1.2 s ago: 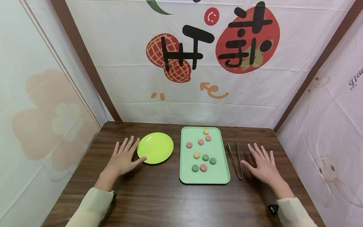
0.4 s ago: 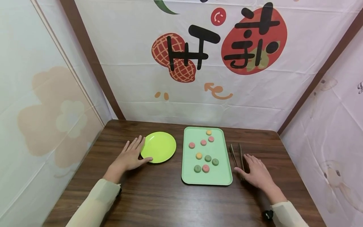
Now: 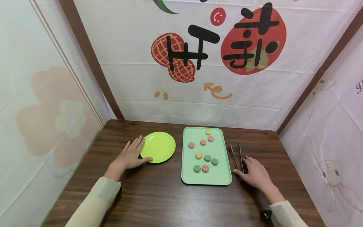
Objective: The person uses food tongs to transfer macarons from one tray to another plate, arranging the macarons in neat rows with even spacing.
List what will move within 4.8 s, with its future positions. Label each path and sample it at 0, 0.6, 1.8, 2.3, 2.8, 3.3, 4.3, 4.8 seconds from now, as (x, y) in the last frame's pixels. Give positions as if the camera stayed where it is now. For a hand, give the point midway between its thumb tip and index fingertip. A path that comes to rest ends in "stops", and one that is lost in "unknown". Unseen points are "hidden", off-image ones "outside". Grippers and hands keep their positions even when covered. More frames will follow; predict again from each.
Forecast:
metal food tongs: (238, 160) (239, 160) (240, 154) (240, 149) (233, 144) (226, 138) (220, 135) (219, 135)
right hand: (231, 163) (233, 166) (239, 160) (239, 155) (231, 149) (224, 143) (218, 140) (217, 139)

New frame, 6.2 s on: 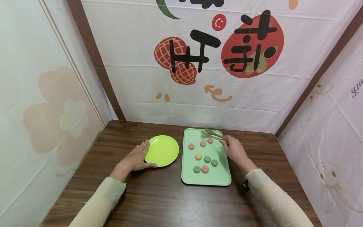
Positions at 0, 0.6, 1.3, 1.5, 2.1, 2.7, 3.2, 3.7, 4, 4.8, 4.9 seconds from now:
metal food tongs: (216, 136) (210, 137) (199, 137) (195, 138) (186, 140) (177, 140) (171, 141) (170, 141) stops
yellow macaron: (205, 132) (199, 133) (189, 135) (184, 136) (174, 138) (166, 139) (160, 140) (159, 141) stops
right hand: (214, 140) (208, 141) (198, 142) (194, 143) (186, 143) (177, 144) (172, 144) (170, 144) stops

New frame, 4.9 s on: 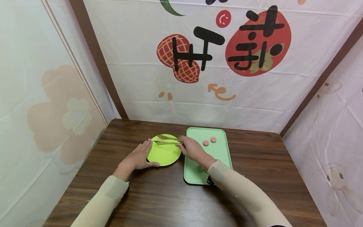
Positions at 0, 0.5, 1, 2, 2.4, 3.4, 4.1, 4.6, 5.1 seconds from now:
metal food tongs: (170, 141) (177, 137) (190, 136) (205, 144) (206, 145) (206, 146) (206, 146) (206, 146) (203, 144)
right hand: (170, 143) (178, 141) (190, 140) (204, 148) stops

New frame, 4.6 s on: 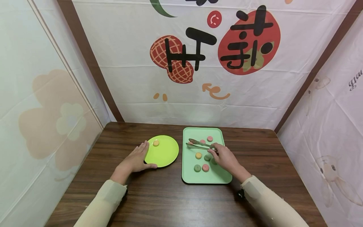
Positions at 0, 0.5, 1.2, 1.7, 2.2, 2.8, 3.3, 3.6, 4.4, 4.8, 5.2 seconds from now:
metal food tongs: (202, 145) (199, 143) (192, 142) (187, 142) (182, 142) (177, 142) (175, 142) stops
pink macaron: (191, 143) (188, 141) (180, 141) (175, 141) (171, 141) (167, 142) (165, 143) stops
right hand: (201, 149) (199, 150) (192, 145) (187, 145) (182, 145) (177, 145) stops

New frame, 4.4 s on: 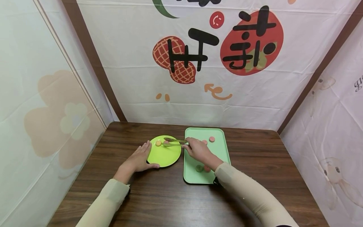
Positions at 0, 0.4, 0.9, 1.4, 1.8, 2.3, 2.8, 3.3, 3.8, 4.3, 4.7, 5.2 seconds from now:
metal food tongs: (176, 143) (176, 143) (176, 143) (182, 139) (190, 138) (200, 137) (209, 138) (215, 141) (216, 143) (216, 143) (216, 143) (212, 142)
right hand: (176, 145) (176, 145) (176, 145) (183, 143) (190, 142) (201, 141) (210, 143) (214, 145) (215, 147) (215, 148) (214, 148) (210, 147)

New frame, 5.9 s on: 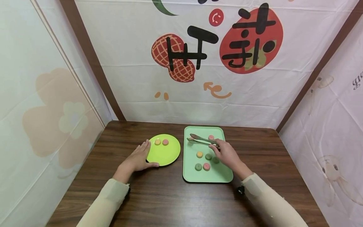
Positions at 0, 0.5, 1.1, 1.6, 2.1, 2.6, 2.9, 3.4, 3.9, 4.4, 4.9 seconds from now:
metal food tongs: (203, 140) (197, 140) (192, 141) (188, 142) (185, 143) stops
pink macaron: (192, 138) (186, 138) (180, 140) (177, 142) (176, 142) stops
right hand: (202, 144) (198, 147) (192, 145) (188, 146) (186, 145) stops

